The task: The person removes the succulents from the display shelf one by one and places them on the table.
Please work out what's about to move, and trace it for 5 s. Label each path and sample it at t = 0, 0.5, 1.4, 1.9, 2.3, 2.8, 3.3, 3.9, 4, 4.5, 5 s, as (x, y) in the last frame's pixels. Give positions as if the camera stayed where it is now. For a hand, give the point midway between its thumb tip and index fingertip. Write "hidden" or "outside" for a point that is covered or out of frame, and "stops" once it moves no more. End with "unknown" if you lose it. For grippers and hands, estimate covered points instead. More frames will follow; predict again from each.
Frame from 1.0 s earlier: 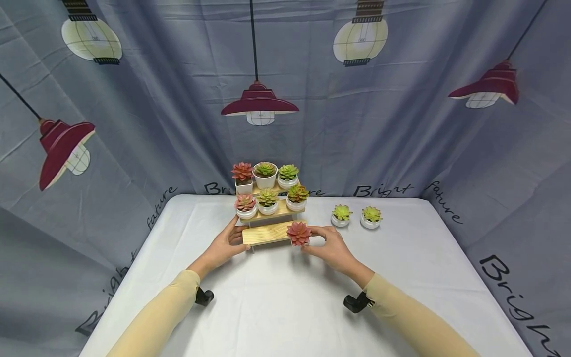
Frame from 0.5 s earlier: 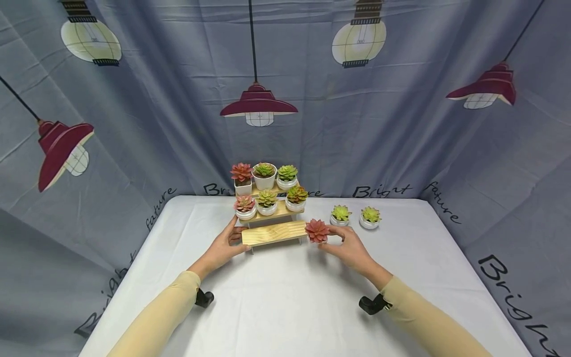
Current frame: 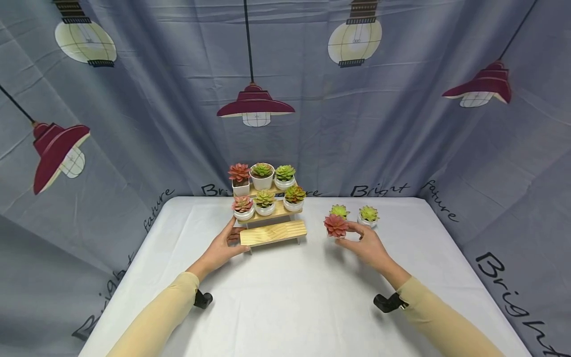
red succulent in square white pot: (335, 227) (370, 218) (399, 211) (397, 212) stops
right hand: (344, 232) (379, 224) (410, 216) (410, 218) (411, 222) (410, 223) (411, 224) (411, 224) (411, 224) (411, 225) (420, 226)

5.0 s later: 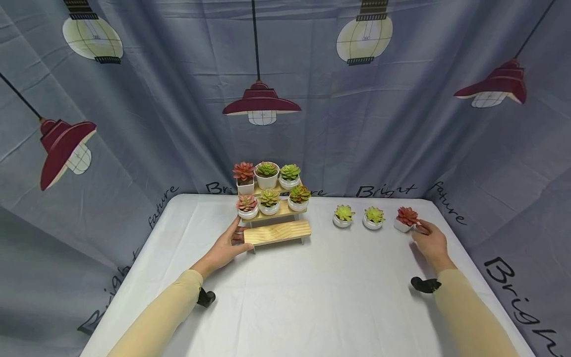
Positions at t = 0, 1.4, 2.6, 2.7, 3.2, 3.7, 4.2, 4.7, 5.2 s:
right hand: (427, 229) (365, 199) (322, 205) (320, 205) (312, 202) (309, 202) stops

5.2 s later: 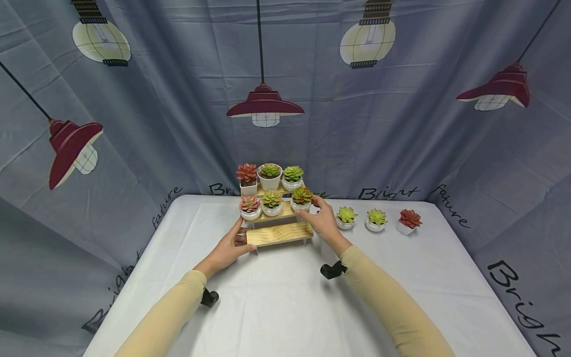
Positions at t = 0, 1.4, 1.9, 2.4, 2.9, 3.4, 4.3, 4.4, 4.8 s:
red-tipped green succulent in round white pot: (302, 199) (304, 198) (314, 198) (331, 199) (354, 204) (377, 211) (376, 227) (374, 229) (365, 235)
right hand: (308, 204) (310, 202) (320, 200) (339, 203) (362, 207) (385, 215) (384, 231) (382, 232) (373, 238)

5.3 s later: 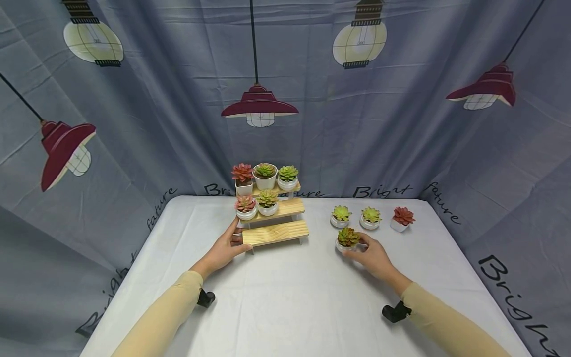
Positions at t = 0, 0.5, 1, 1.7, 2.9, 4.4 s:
right hand: (355, 242) (352, 245) (353, 247) (352, 247) (369, 223) (300, 207)

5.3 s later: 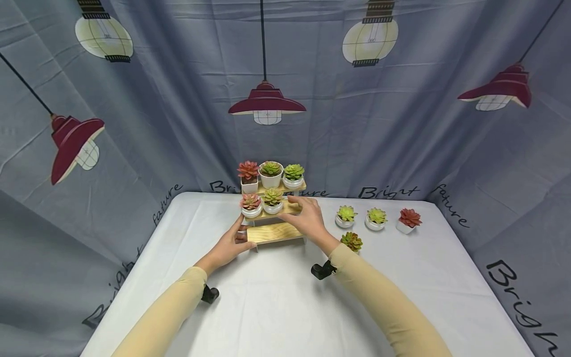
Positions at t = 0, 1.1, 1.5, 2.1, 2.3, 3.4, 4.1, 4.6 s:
yellow-green succulent in round white pot: (273, 201) (273, 201) (273, 200) (273, 200) (273, 200) (277, 200) (296, 198) (320, 197)
right hand: (288, 206) (280, 204) (279, 204) (280, 204) (279, 204) (284, 202) (304, 200) (328, 200)

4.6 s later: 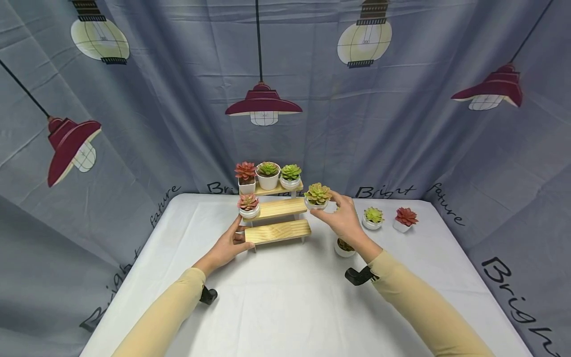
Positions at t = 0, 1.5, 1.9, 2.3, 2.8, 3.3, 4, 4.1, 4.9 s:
yellow-green succulent in round white pot: (317, 196) (378, 216) (384, 226) (382, 235) (382, 241) stops
right hand: (325, 199) (386, 218) (392, 227) (389, 238) (390, 246) (389, 248) (389, 249) (389, 249) (393, 226)

